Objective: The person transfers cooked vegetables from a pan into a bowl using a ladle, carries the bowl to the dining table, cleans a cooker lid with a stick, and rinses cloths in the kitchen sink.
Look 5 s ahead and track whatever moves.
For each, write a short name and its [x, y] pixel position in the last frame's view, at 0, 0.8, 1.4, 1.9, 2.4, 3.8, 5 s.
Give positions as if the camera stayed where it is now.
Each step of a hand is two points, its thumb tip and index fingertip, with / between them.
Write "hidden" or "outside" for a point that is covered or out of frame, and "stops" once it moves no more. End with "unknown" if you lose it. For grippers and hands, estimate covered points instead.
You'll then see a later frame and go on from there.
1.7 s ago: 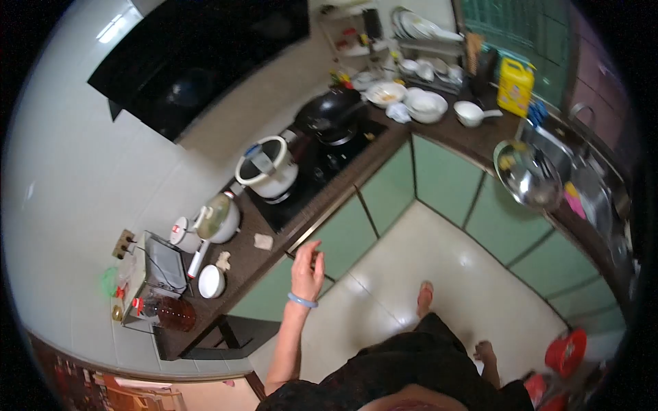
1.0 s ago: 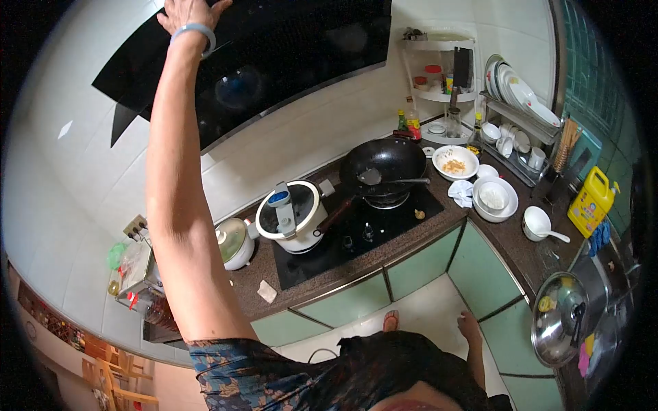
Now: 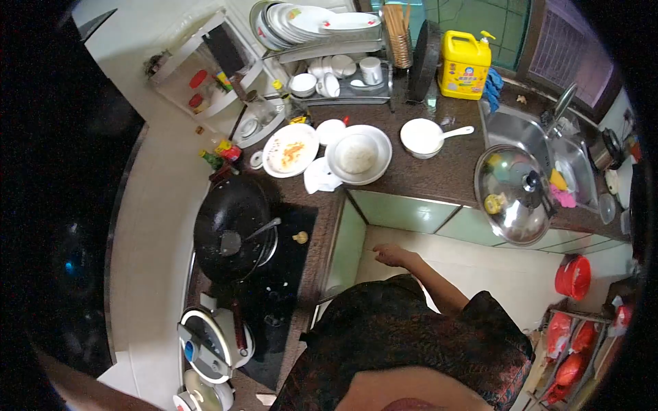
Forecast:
white bowl with orange and green flower pattern: [311, 17] [311, 17] [312, 19] [311, 21] [242, 35] [330, 350] [258, 403]
white plastic ladle: [442, 136] [442, 136] [442, 136] [442, 136] [442, 136] [403, 107] [379, 181]
white oval plate with red flowers: [351, 21] [351, 21] [348, 19] [339, 32] hidden hidden hidden
right hand: [380, 258]/[378, 249] [430, 175]/[423, 170] [358, 29]/[358, 27] [363, 32]/[363, 34] [359, 27]/[360, 29] [429, 126]/[431, 134] [415, 212]/[409, 215]

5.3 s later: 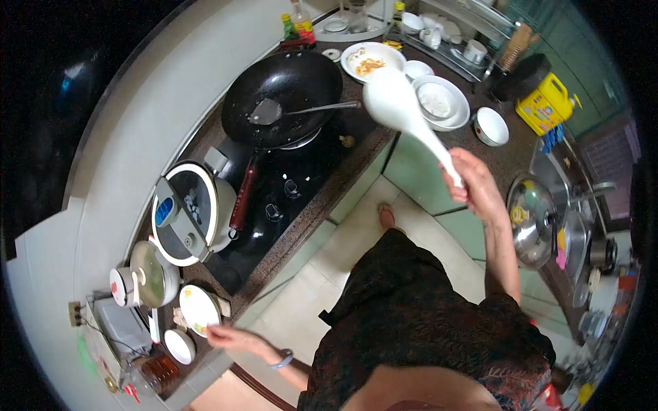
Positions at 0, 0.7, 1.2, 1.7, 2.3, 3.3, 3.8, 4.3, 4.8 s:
white plastic ladle: [409, 117] [232, 162] [232, 215] [232, 206] [236, 211] [185, 288] [117, 298] [129, 273] [105, 299]
small white spoon: hidden hidden hidden hidden hidden [343, 24] [318, 21] [175, 123] [108, 255]
glass pan lid with cream knob: [148, 273] [148, 273] [148, 273] [148, 273] [148, 273] [148, 273] [148, 273] [150, 271] [125, 302]
left hand: [211, 328]/[209, 325] [244, 176]/[255, 173] [239, 231]/[241, 226] [241, 223]/[242, 221] [242, 228]/[247, 225] [212, 278]/[216, 276] [141, 306]/[135, 307] [141, 290]/[135, 288] [123, 319]/[119, 319]
right hand: [453, 158]/[442, 166] [346, 29]/[349, 34] [340, 23]/[344, 23] [338, 21]/[341, 23] [340, 23]/[341, 25] [356, 24]/[357, 29] [344, 12]/[345, 17] [182, 99]/[189, 107] [101, 235]/[109, 239]

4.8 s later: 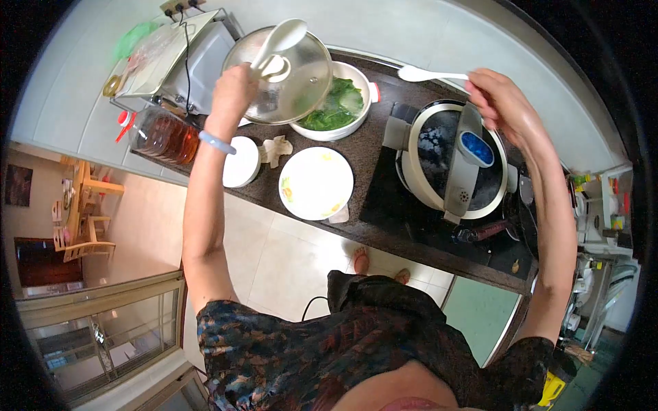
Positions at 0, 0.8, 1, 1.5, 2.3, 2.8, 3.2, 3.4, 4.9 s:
white plastic ladle: [276, 44] [186, 124] [210, 94] [513, 59] [573, 179] [560, 192] [557, 190] [567, 194] [339, 115]
small white spoon: [430, 75] [448, 44] [560, 138] [593, 237] [578, 214] hidden hidden hidden hidden
glass pan lid with cream knob: [278, 75] [218, 139] [251, 118] [496, 98] [556, 200] [547, 214] [546, 212] [551, 224] [536, 199]
left hand: [253, 82]/[248, 75] [188, 166]/[185, 155] [216, 139]/[209, 129] [499, 104]/[491, 84] [564, 203]/[564, 193] [550, 209]/[544, 202] [545, 204]/[539, 200] [556, 211]/[549, 206] [287, 198]/[292, 195]
right hand: [473, 74]/[473, 91] [479, 54]/[472, 63] [575, 162]/[567, 164] [593, 248]/[589, 246] [583, 215]/[580, 218] [601, 258]/[597, 254] [591, 281]/[587, 275] [569, 290]/[564, 283] [346, 119]/[350, 124]

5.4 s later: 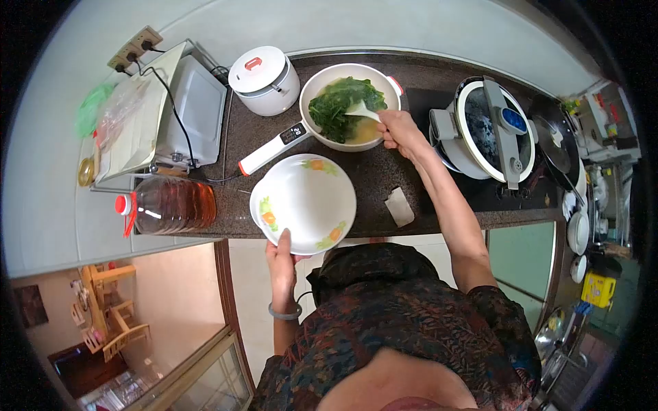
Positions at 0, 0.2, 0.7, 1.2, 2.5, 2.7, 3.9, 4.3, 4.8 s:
white bowl with orange and green flower pattern: [305, 203] [277, 200] [266, 191] [313, 198] [348, 192] stops
white plastic ladle: [365, 112] [370, 90] [354, 117] [329, 112] [342, 105] [343, 92] [323, 110] [347, 86] [337, 114]
left hand: [286, 230]/[287, 223] [258, 226]/[262, 219] [245, 214]/[250, 207] [284, 213]/[288, 205] [329, 206]/[331, 203] [333, 211]/[332, 205] [147, 49]/[146, 47] [145, 48]/[147, 46] [181, 31]/[183, 25]
right hand: [380, 114]/[379, 123] [388, 108]/[386, 108] [393, 132]/[383, 127] [366, 126]/[358, 120] [378, 134]/[367, 117] [380, 121]/[366, 103] [371, 139]/[368, 128] [386, 124]/[379, 111] [380, 135]/[371, 125]

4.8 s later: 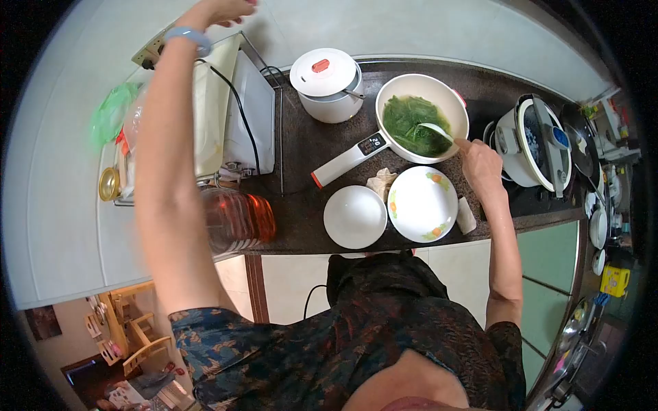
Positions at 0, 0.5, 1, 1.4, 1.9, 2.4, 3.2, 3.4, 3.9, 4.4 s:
white plastic ladle: [439, 130] [439, 139] [455, 112] [437, 130] [448, 130] [446, 130] stops
white cooker lid with red handle: [323, 72] [327, 71] [306, 46] [325, 166] [356, 219] stops
metal spoon: [354, 95] [354, 95] [354, 95] [354, 95] [354, 95] [331, 89] [330, 75] [335, 83] [326, 89] [329, 71]
left hand: [251, 16]/[249, 10] [326, 69]/[315, 66] [307, 36]/[290, 41] [325, 159]/[317, 156] [363, 217]/[355, 219] [350, 221]/[341, 212] [312, 239]/[310, 232] [314, 241]/[312, 235] [313, 240]/[310, 233] [316, 233]/[314, 226]
right hand: [469, 152]/[458, 141] [476, 157]/[468, 150] [479, 142]/[470, 128] [461, 140]/[457, 136] [464, 149]/[473, 141] [353, 84]/[358, 100] [366, 86]/[367, 83] [365, 81]/[371, 81] [344, 81]/[343, 91] [367, 86]/[369, 82]

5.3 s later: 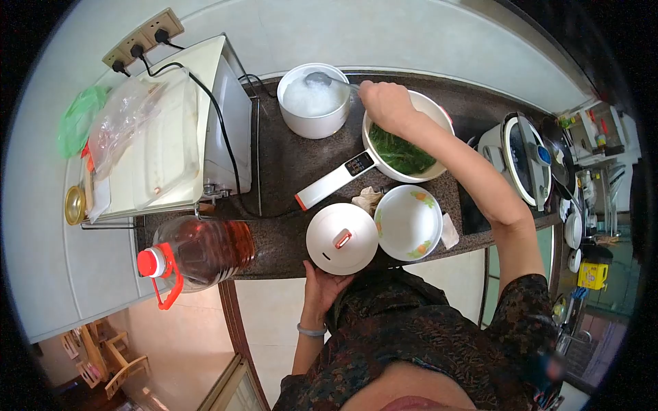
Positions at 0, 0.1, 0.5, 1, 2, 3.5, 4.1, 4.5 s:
metal spoon: [328, 80] [333, 82] [331, 103] [321, 85] [329, 84] [329, 98] [319, 106] [326, 90]
left hand: [305, 260]/[332, 250] [306, 258]/[333, 248] [294, 257]/[320, 249] [272, 261]/[291, 253] [269, 265]/[284, 258] stops
right hand: [367, 98]/[370, 98] [370, 101]/[373, 101] [360, 102]/[363, 101] [362, 98]/[364, 104] [369, 93]/[373, 97] [355, 98]/[357, 99] [348, 96]/[354, 109] [364, 102]/[365, 99]

